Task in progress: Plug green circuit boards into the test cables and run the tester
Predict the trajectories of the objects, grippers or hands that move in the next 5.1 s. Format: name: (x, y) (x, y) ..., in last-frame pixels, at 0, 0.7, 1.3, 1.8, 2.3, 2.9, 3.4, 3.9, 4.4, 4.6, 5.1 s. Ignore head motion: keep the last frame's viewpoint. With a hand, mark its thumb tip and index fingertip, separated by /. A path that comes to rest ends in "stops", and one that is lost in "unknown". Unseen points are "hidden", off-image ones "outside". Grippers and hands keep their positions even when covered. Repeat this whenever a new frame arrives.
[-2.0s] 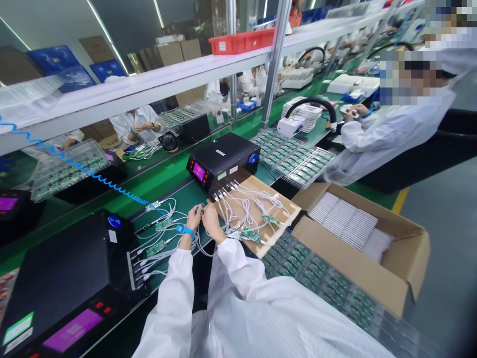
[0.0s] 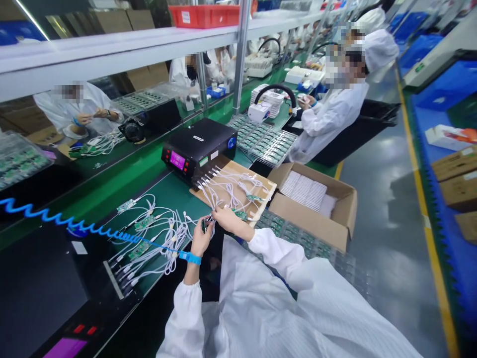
green circuit board: (206, 223) (216, 219) (209, 225) (209, 221) (208, 222) hidden hidden hidden hidden hidden hidden
green circuit board: hidden hidden (217, 217) (219, 216) (218, 217) (209, 228) (225, 223) (227, 215) (225, 211) (227, 207) (218, 210)
left hand: (214, 219)/(209, 216) (222, 212)/(219, 210) (213, 217)/(210, 213) (212, 213)/(209, 209) (207, 214)/(207, 212) (196, 223)/(200, 219) (237, 213)/(230, 214) (239, 206)/(231, 206) (235, 203)/(229, 201) (234, 199)/(230, 199) (223, 200)/(222, 202)
right hand: (217, 216)/(214, 215) (219, 215)/(219, 215) (229, 221)/(230, 218) (230, 220)/(227, 221) (230, 219)/(225, 218) (235, 227)/(231, 216) (236, 213)/(238, 213) (243, 215)/(250, 213) (248, 213)/(247, 214) (246, 216)/(245, 217) (243, 215)/(243, 217)

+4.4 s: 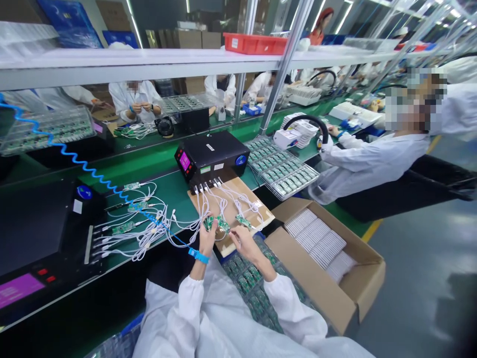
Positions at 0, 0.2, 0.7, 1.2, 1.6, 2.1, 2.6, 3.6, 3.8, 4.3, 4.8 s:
green circuit board: (222, 225) (222, 229) (217, 226) (212, 226) (200, 219) (224, 215) (231, 215) hidden hidden hidden hidden
green circuit board: (243, 221) (243, 221) (243, 221) (243, 221) (243, 221) hidden hidden (221, 211) (219, 222) (222, 298) (219, 281)
left hand: (217, 219)/(214, 215) (218, 214)/(217, 213) (207, 211)/(208, 213) (201, 210)/(200, 212) (188, 205)/(188, 206) (233, 208)/(229, 210) (237, 208)/(238, 209) (208, 203)/(212, 200) (216, 206)/(221, 209) (242, 300)/(238, 284) (232, 290)/(226, 275)
right hand: (229, 234)/(228, 234) (226, 236)/(225, 236) (223, 234)/(221, 235) (219, 232)/(216, 233) (220, 251)/(214, 231) (236, 217)/(235, 219) (238, 211)/(234, 212) (238, 224)/(232, 218) (240, 229)/(238, 217) (225, 284)/(225, 281) (228, 270)/(225, 276)

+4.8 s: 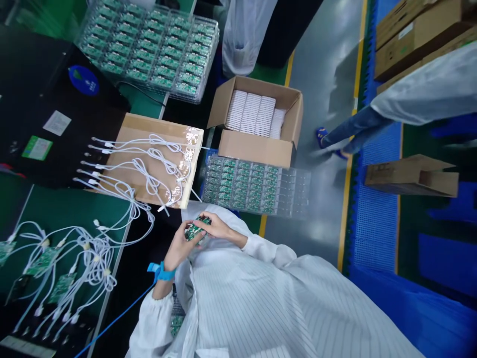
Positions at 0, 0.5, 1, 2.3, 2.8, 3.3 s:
green circuit board: (196, 231) (232, 205) (231, 203) hidden (218, 164) hidden
left hand: (206, 232)/(198, 223) (185, 238)/(185, 229) (171, 248)/(174, 237) (166, 247)/(169, 240) stops
right hand: (193, 222)/(197, 223) (225, 201)/(227, 204) (225, 203)/(226, 207) unknown

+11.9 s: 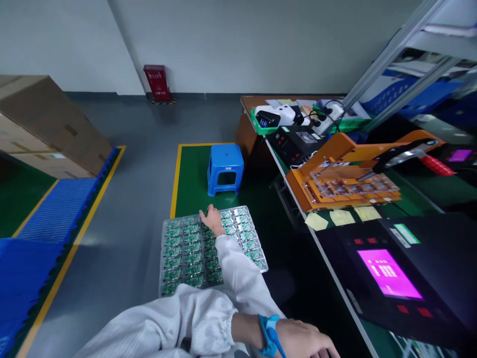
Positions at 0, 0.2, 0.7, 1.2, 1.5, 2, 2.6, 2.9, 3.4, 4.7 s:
stack of green circuit boards: hidden hidden hidden (224, 209) (222, 211) (230, 209) (239, 207) (245, 206) (244, 212) (300, 259)
right hand: (203, 211)/(207, 209) (202, 217)/(207, 209) (216, 206)/(215, 206) (218, 213)/(224, 208) (219, 213)/(224, 208) (237, 201)/(239, 203) (234, 211)/(238, 206) (243, 204)/(242, 204) (237, 220)/(241, 215) (308, 253)/(293, 251)

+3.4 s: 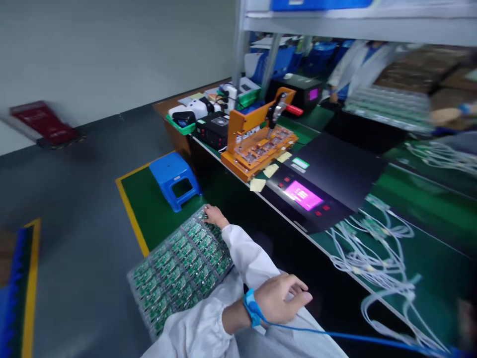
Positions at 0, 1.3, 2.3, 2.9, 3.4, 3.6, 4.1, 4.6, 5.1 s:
stack of green circuit boards: (206, 212) (251, 225) (369, 284) (434, 314) (436, 280) (434, 276) (445, 272) (454, 274) (468, 280)
white test cable: hidden hidden (476, 339) outside (411, 303) (412, 302) (432, 306) (449, 316) (462, 318)
left hand: (312, 299)/(311, 294) (267, 228)/(261, 219) (392, 303)/(374, 279) (448, 302)/(445, 312) (434, 262)/(455, 284) (433, 261)/(450, 281) (472, 279)/(456, 275) outside/(464, 271) outside/(475, 279)
right hand: (203, 222)/(205, 216) (257, 215)/(247, 221) (418, 297)/(380, 272) outside/(471, 333) (389, 293)/(393, 293) (397, 300)/(394, 293) (426, 303)/(419, 294) (452, 310)/(433, 297) (473, 317)/(435, 299)

